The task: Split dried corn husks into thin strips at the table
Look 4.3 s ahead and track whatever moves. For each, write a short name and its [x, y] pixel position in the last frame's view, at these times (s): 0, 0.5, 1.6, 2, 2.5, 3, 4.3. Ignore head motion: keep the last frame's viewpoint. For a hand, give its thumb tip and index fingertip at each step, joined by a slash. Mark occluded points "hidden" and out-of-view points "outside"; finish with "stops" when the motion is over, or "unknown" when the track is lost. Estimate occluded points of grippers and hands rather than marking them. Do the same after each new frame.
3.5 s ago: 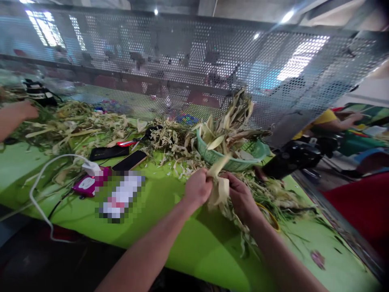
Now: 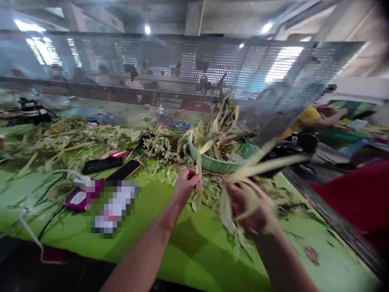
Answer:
pale dried corn husk: [199, 177] [218, 179] [262, 270] [255, 266] [272, 261] [249, 233] [206, 172]
bunch of green leaf strips: hidden hidden [179, 190] [180, 183] [289, 154] outside [266, 198]
left hand: [201, 174]/[198, 177] [211, 187]/[214, 178] [241, 290]/[246, 291] [239, 287]/[244, 288] [241, 283]/[246, 280] [243, 258]/[244, 261] [215, 189]/[216, 191]
right hand: [228, 182]/[227, 176] [211, 184]/[216, 177] [187, 194]/[186, 172] [187, 182]/[185, 181] [311, 147]/[317, 143] outside [292, 205]/[287, 196]

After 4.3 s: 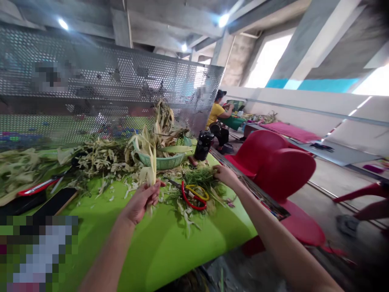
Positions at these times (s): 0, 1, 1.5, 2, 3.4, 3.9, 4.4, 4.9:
pale dried corn husk: [151, 172] [154, 171] [152, 175] [154, 174] [180, 179] [160, 166] [170, 170] [168, 165]
left hand: [160, 185]/[163, 186] [164, 187]/[164, 188] [164, 185]/[164, 184] [165, 185]/[165, 185] [172, 188]/[169, 200] [159, 178]/[159, 188] [164, 181]/[163, 189] [159, 178]/[164, 183]
right hand: [215, 174]/[213, 169] [221, 199]/[218, 196] [200, 171]/[197, 165] [166, 172]/[166, 169] [200, 149]/[196, 162] [173, 167]/[169, 163] [170, 168]/[167, 171] [164, 175]/[160, 172]

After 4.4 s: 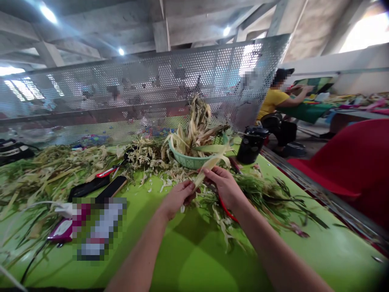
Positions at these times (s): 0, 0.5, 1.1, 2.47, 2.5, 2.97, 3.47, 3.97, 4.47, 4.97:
pale dried corn husk: [204, 172] [202, 166] [203, 164] [206, 171] [205, 172] [198, 180] [201, 177] [204, 173] [158, 154] [150, 147]
left hand: [197, 184]/[196, 191] [192, 179]/[197, 185] [193, 178]/[196, 183] [195, 183]/[195, 182] [195, 183]/[194, 182] [183, 175]/[183, 179] [165, 172]/[160, 165] [198, 188]/[199, 190] [163, 167]/[171, 169] [152, 163]/[161, 164]
right hand: [203, 170]/[200, 173] [197, 177]/[193, 173] [202, 171]/[204, 175] [195, 176]/[200, 181] [194, 177]/[200, 182] [198, 173]/[202, 177] [205, 169]/[207, 172] [200, 173]/[200, 174] [192, 175]/[194, 170] [164, 168]/[166, 168]

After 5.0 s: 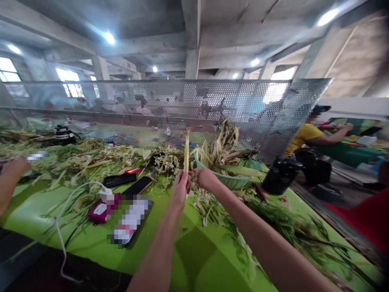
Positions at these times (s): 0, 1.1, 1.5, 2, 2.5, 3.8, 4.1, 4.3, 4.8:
pale dried corn husk: [186, 157] [224, 177] [226, 178] [227, 178] [228, 180] [225, 182] [224, 183] [223, 183] [222, 188]
left hand: [188, 172]/[192, 175] [218, 191]/[222, 203] [221, 194]/[220, 204] [221, 195]/[221, 207] [222, 196]/[222, 208] [218, 191]/[215, 196] [215, 189]/[214, 196] [217, 190]/[214, 196] [215, 188]/[216, 193]
right hand: [192, 179]/[195, 179] [226, 183]/[221, 184] [227, 183]/[221, 181] [232, 182]/[225, 183] [233, 182]/[229, 185] [230, 182]/[231, 185] [231, 183]/[231, 184] [228, 183]/[229, 182] [231, 183]/[230, 185]

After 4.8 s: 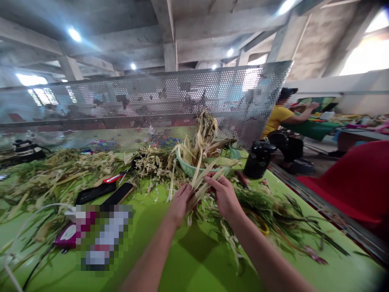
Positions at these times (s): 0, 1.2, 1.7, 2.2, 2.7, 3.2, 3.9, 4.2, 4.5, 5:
pale dried corn husk: [200, 183] [196, 183] [170, 174] [171, 173] [172, 172] [175, 171] [185, 165] [203, 178] [203, 180] [197, 184]
left hand: [193, 185]/[196, 188] [188, 187]/[194, 188] [178, 179]/[181, 180] [176, 178]/[184, 179] [180, 180]/[184, 183] [184, 183]/[190, 185] [186, 182]/[189, 192] [194, 193]/[194, 196] [195, 190]/[197, 196] [193, 190]/[196, 198]
right hand: [207, 176]/[208, 179] [189, 188]/[190, 188] [190, 186]/[191, 183] [184, 196]/[184, 197] [186, 193]/[185, 198] [184, 193]/[184, 198] [187, 193]/[190, 201] [204, 176]/[202, 173] [199, 180]/[200, 181] [195, 185]/[196, 186]

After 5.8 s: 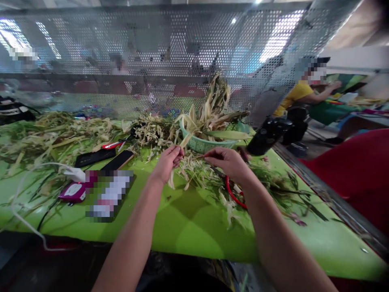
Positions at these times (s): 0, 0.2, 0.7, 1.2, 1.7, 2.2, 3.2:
pale dried corn husk: [185, 141] [183, 140] [180, 139] [181, 141] [180, 141] [180, 141] [201, 181]
left hand: [181, 147]/[182, 155] [180, 146]/[180, 153] [178, 145]/[179, 152] [178, 146]/[180, 153] [179, 146]/[180, 153] [179, 146]/[180, 153] [203, 177]/[203, 186]
right hand: [205, 158]/[204, 158] [208, 168]/[207, 169] [209, 171]/[208, 172] [209, 168]/[208, 167] [209, 163]/[208, 163] [209, 165]/[209, 164] [291, 215]/[285, 206]

